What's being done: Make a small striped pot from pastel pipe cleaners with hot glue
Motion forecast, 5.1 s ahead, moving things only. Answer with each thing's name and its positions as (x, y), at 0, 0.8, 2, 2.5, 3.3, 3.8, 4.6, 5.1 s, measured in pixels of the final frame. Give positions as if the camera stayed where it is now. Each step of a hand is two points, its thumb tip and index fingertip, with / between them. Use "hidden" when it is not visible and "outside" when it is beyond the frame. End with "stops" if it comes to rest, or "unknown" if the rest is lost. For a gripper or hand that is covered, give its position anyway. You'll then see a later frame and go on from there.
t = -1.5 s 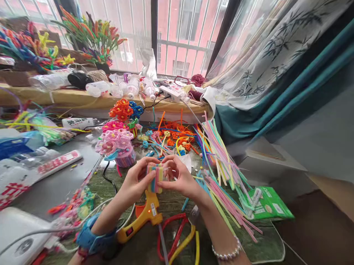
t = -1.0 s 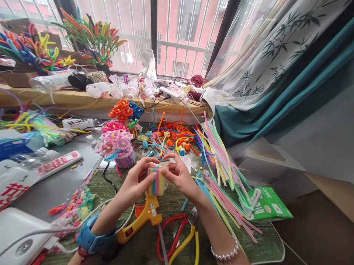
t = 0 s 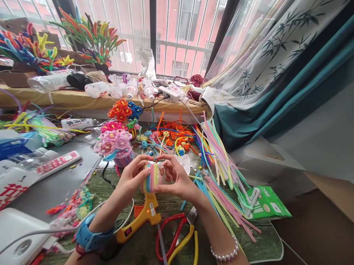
small pastel striped pot: (153, 177) (153, 180) (151, 159) stops
light blue pipe cleaner: hidden hidden (210, 210) (209, 200) (153, 155) (165, 157) stops
left hand: (154, 168)/(154, 162) (154, 169)/(152, 160) (145, 161)/(153, 155) (170, 175)/(174, 169) (150, 154)/(156, 158) (164, 165)/(164, 178) (164, 162)/(163, 167) (158, 167)/(163, 160)
right hand: (152, 190)/(157, 160) (150, 195)/(151, 168) (211, 204)/(211, 207) (207, 194)/(205, 197) (168, 151)/(164, 155) (165, 156)/(163, 162) (168, 154)/(167, 159) (167, 153)/(168, 159)

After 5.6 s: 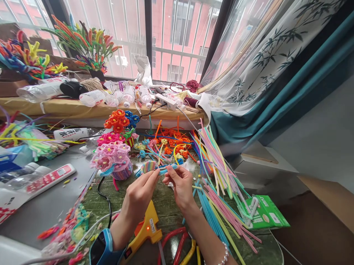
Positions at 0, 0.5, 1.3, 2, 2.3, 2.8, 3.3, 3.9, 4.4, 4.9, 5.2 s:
light blue pipe cleaner: (166, 170) (165, 170) (165, 171) (164, 171) (163, 171) (157, 175) stops
left hand: (157, 181)/(163, 171) (159, 178)/(160, 175) (157, 179)/(159, 175) (154, 178)/(158, 175) (153, 176)/(157, 174) (154, 176)/(154, 180) (152, 177)/(156, 178) stops
right hand: (168, 166)/(169, 171) (166, 168)/(165, 172) (168, 167)/(168, 172) (169, 167)/(169, 172) (168, 167)/(169, 173) (157, 177)/(155, 179) (158, 177)/(152, 180) (158, 179)/(152, 183) (158, 178)/(154, 183) stops

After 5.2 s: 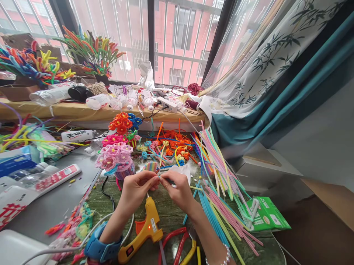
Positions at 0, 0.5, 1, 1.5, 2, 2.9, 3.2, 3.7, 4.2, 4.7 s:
yellow hot glue gun: (149, 225) (149, 225) (149, 225) (149, 225) (149, 225) (149, 225) (149, 225) (149, 225) (149, 225) (136, 214)
left hand: (160, 180)/(159, 179) (156, 176)/(156, 177) (162, 182)/(161, 172) (160, 181)/(159, 174) (155, 175)/(153, 172) (154, 177)/(152, 172) (152, 176)/(151, 170) (145, 179)/(143, 173) (137, 237)/(144, 225) (146, 218)/(138, 249)
right hand: (159, 180)/(157, 183) (160, 180)/(155, 183) (165, 172)/(164, 172) (166, 175)/(169, 176) (165, 175)/(167, 170) (167, 175)/(167, 173) (168, 174)/(167, 173) stops

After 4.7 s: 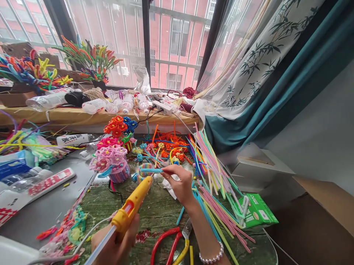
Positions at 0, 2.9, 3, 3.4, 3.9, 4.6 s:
small pastel striped pot: (145, 173) (145, 173) (145, 173) (146, 172) (138, 160) (141, 161)
light blue pipe cleaner: (152, 171) (156, 166) (157, 165) (165, 158) (159, 167) (157, 169)
yellow hot glue gun: (127, 213) hidden (144, 221) stops
right hand: (162, 173)/(160, 172) (166, 169)/(166, 169) (167, 168)/(166, 168) (172, 164)/(172, 164) (165, 171)/(163, 172) (161, 174)/(158, 175)

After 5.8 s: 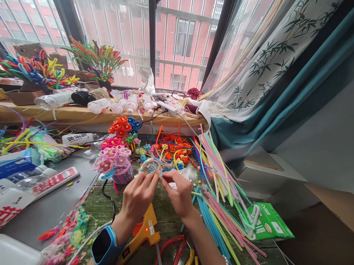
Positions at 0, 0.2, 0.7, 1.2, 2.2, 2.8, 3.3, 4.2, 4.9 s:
small pastel striped pot: (150, 168) (149, 168) (148, 168) (148, 168) (156, 193) (156, 194) (155, 194) (152, 193) (151, 194)
light blue pipe cleaner: (160, 172) hidden hidden hidden (159, 194) (158, 195) (158, 196) (156, 192) (153, 192)
left hand: (154, 179)/(158, 173) (154, 179)/(159, 173) (153, 179)/(157, 174) (153, 184)/(160, 179) (156, 177)/(153, 191) (156, 178)/(153, 191) (155, 177)/(153, 189) (156, 176)/(151, 189) (155, 177)/(153, 186)
right hand: (162, 178)/(159, 178) (160, 177)/(159, 177) (159, 177)/(158, 177) (159, 178)/(158, 185) (159, 178)/(158, 178) (159, 179)/(159, 180) (155, 187)/(158, 180) (151, 212)/(155, 180) (151, 207)/(152, 181)

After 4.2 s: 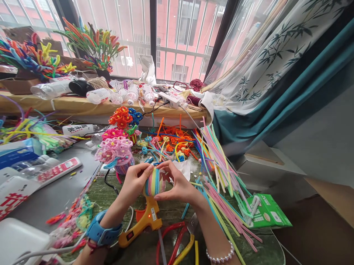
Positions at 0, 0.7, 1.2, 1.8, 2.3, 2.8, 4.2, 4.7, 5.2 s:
right hand: (153, 201)/(157, 171) (153, 196)/(153, 172) (155, 178)/(157, 171) (156, 179)/(158, 173) (157, 178)/(156, 172) (157, 175)/(160, 174) (154, 196)/(156, 174) (155, 195)/(157, 173) (157, 194)/(157, 174)

